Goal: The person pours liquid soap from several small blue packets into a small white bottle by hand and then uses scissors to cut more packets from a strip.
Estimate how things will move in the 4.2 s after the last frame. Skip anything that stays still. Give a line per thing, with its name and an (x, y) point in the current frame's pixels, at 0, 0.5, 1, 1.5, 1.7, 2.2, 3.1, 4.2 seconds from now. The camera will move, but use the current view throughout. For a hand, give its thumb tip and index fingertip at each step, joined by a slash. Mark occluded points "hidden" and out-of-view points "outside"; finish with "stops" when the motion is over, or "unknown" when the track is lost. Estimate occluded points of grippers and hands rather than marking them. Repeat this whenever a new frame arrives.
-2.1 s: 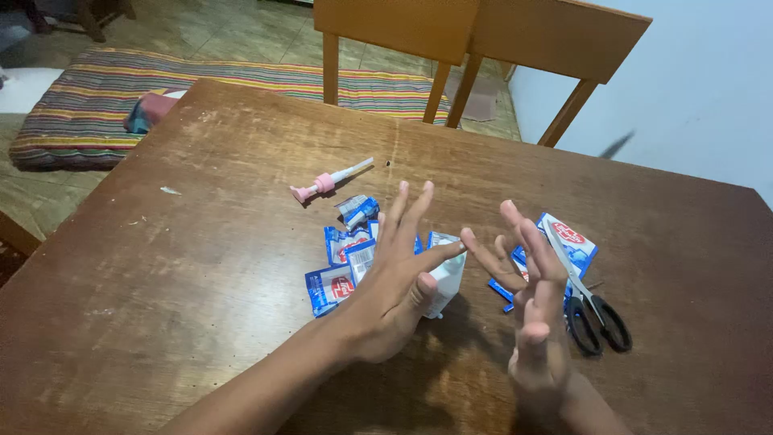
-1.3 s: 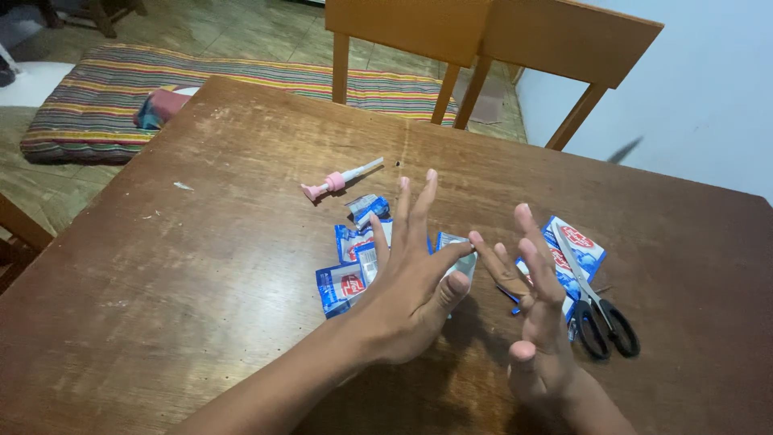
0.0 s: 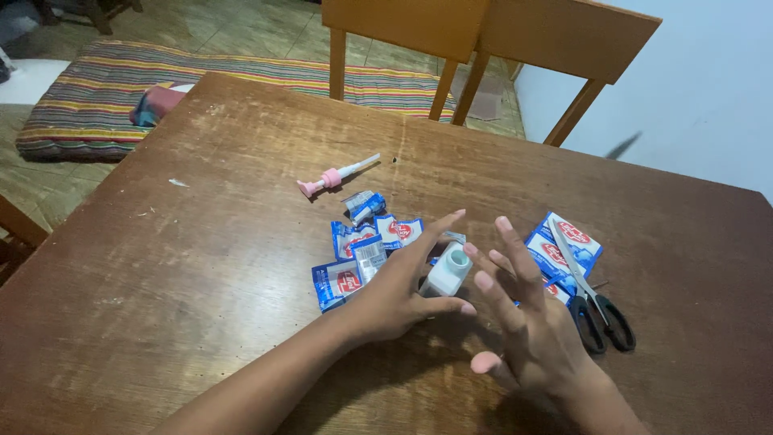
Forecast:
left hand: (470, 313)/(464, 214) (456, 301)/(456, 211) (457, 294)/(448, 209) (452, 284)/(442, 203) (452, 284)/(439, 203) (456, 289)/(446, 207) (458, 290)/(450, 210) (460, 290)/(452, 212)
right hand: (476, 367)/(478, 282) (611, 286)/(545, 218) (602, 267)/(523, 221) (545, 313)/(502, 240) (531, 327)/(504, 243) (511, 328)/(486, 249) (581, 259)/(489, 237) (559, 296)/(487, 258)

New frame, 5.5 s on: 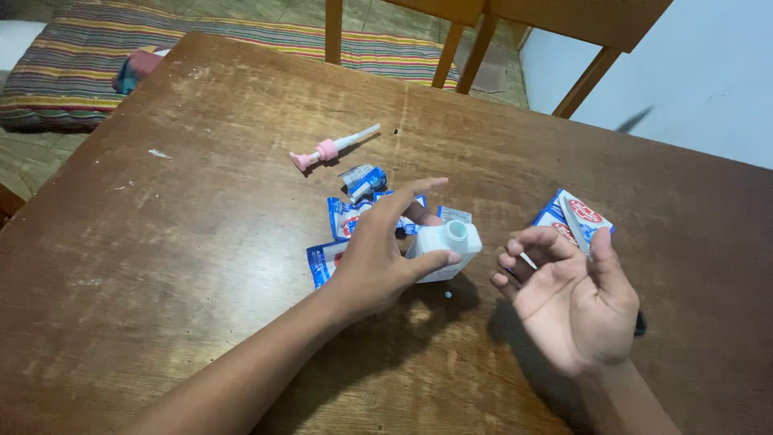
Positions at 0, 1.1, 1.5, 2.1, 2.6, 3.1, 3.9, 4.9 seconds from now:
left hand: (455, 259)/(448, 185) (455, 254)/(442, 181) (454, 250)/(440, 181) (454, 250)/(442, 181) (457, 256)/(443, 186) (454, 252)/(440, 183) (460, 254)/(446, 189) (492, 274)/(480, 212)
right hand: (603, 226)/(526, 241) (487, 309)/(454, 293) (470, 325)/(449, 290) (554, 278)/(479, 253) (497, 272)/(465, 220) (485, 280)/(476, 228) (513, 278)/(475, 232) (544, 262)/(509, 241)

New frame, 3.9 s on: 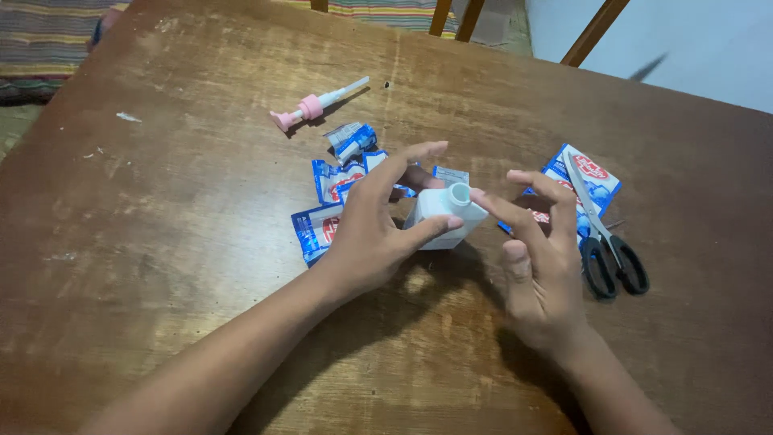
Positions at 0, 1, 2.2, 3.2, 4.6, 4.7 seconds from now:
small white bottle: (447, 217) (454, 234) stops
blue and silver soap packet: (452, 178) (452, 178) (452, 178) (452, 178) (450, 194) (448, 192)
left hand: (460, 220)/(445, 149) (495, 241)/(483, 172) (485, 268)/(485, 210) (541, 235)/(535, 218) (417, 178)/(415, 160) (418, 185)/(417, 165)
right hand: (518, 244)/(476, 196) (550, 226)/(512, 205) (572, 242)/(537, 212) (584, 261)/(605, 254) (461, 201)/(462, 206) (462, 197)/(459, 200)

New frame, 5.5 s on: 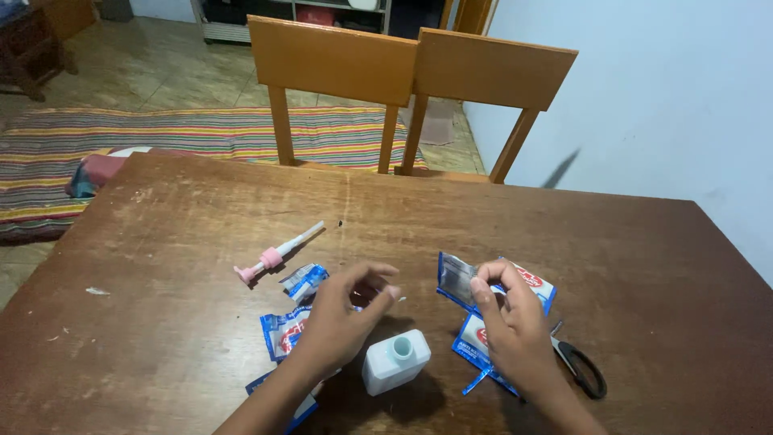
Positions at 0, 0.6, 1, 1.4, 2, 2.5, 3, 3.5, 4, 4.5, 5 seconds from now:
blue and silver soap packet: (458, 282) (421, 312) (430, 324) (428, 327) (440, 300) (414, 308) (410, 314) (405, 319) stops
left hand: (395, 291)/(400, 278) (409, 310)/(401, 314) (415, 323)/(411, 322) (408, 322)/(407, 324) (368, 302)/(393, 286) (398, 306)/(399, 297) (390, 316)/(392, 313) (385, 323)/(388, 322) (385, 322)/(386, 334) (388, 318)/(385, 328) (380, 321)/(382, 330)
right hand: (478, 280)/(474, 290) (454, 313)/(443, 312) (430, 343)/(428, 329) (427, 334)/(429, 325) (448, 288)/(444, 287) (419, 288)/(419, 291) (416, 291)/(412, 293) (418, 293)/(412, 299) (413, 300)/(410, 310) (415, 300)/(412, 312) (417, 304)/(416, 306)

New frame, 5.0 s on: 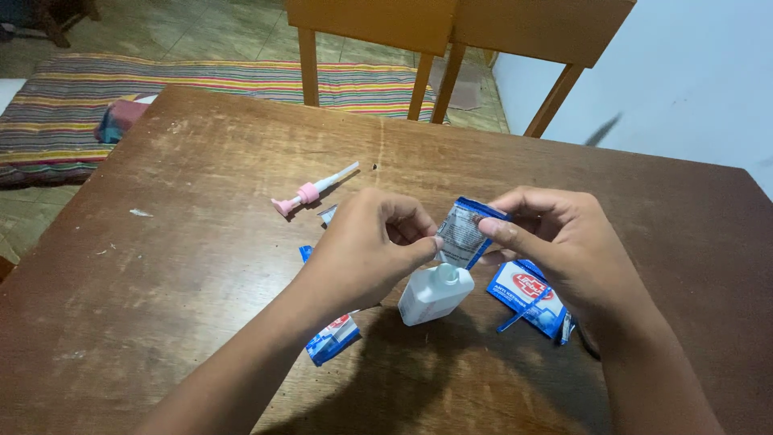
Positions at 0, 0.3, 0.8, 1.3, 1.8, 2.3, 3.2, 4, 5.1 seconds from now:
left hand: (433, 246)/(435, 254) (434, 246)/(436, 254) (431, 247)/(438, 254) (432, 246)/(438, 251) (436, 245)/(435, 251) (458, 244)/(445, 249) stops
right hand: (477, 226)/(474, 230) (475, 228)/(473, 230) (476, 233)/(477, 229) (478, 236)/(479, 231) (473, 238)/(477, 232) (472, 237)/(473, 234) (465, 248)/(464, 254) (462, 248)/(457, 249) (460, 254)/(464, 263)

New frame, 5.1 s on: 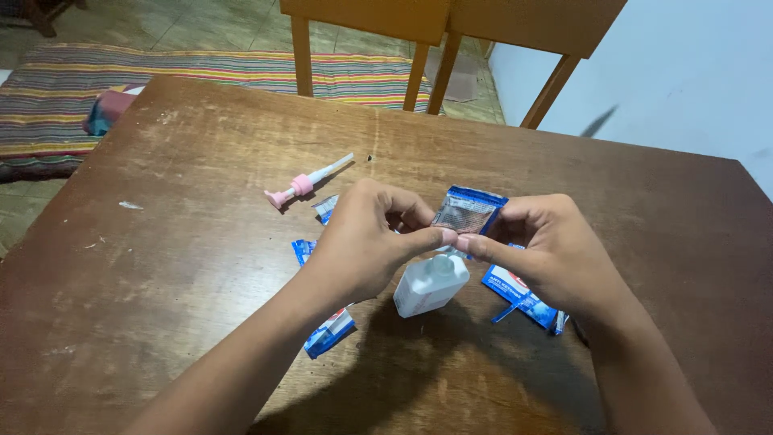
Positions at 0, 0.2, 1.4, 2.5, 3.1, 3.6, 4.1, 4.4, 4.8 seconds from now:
blue and silver soap packet: (466, 220) (466, 218) (464, 227) (453, 236) (446, 232) (450, 231) (454, 229) (455, 224) (458, 222)
left hand: (454, 234)/(440, 248) (455, 233)/(438, 248) (449, 238)/(424, 264) (442, 246)/(415, 270) (439, 240)/(417, 264) (438, 242)/(424, 269) (442, 248)/(410, 272) (450, 244)/(436, 259) (451, 234)/(452, 245)
right hand: (456, 245)/(460, 254) (454, 245)/(450, 244) (459, 231)/(468, 258) (468, 243)/(453, 261) (458, 237)/(450, 238) (449, 235)/(462, 242) (451, 232)/(468, 235) (455, 222)/(468, 235) (459, 214)/(471, 234)

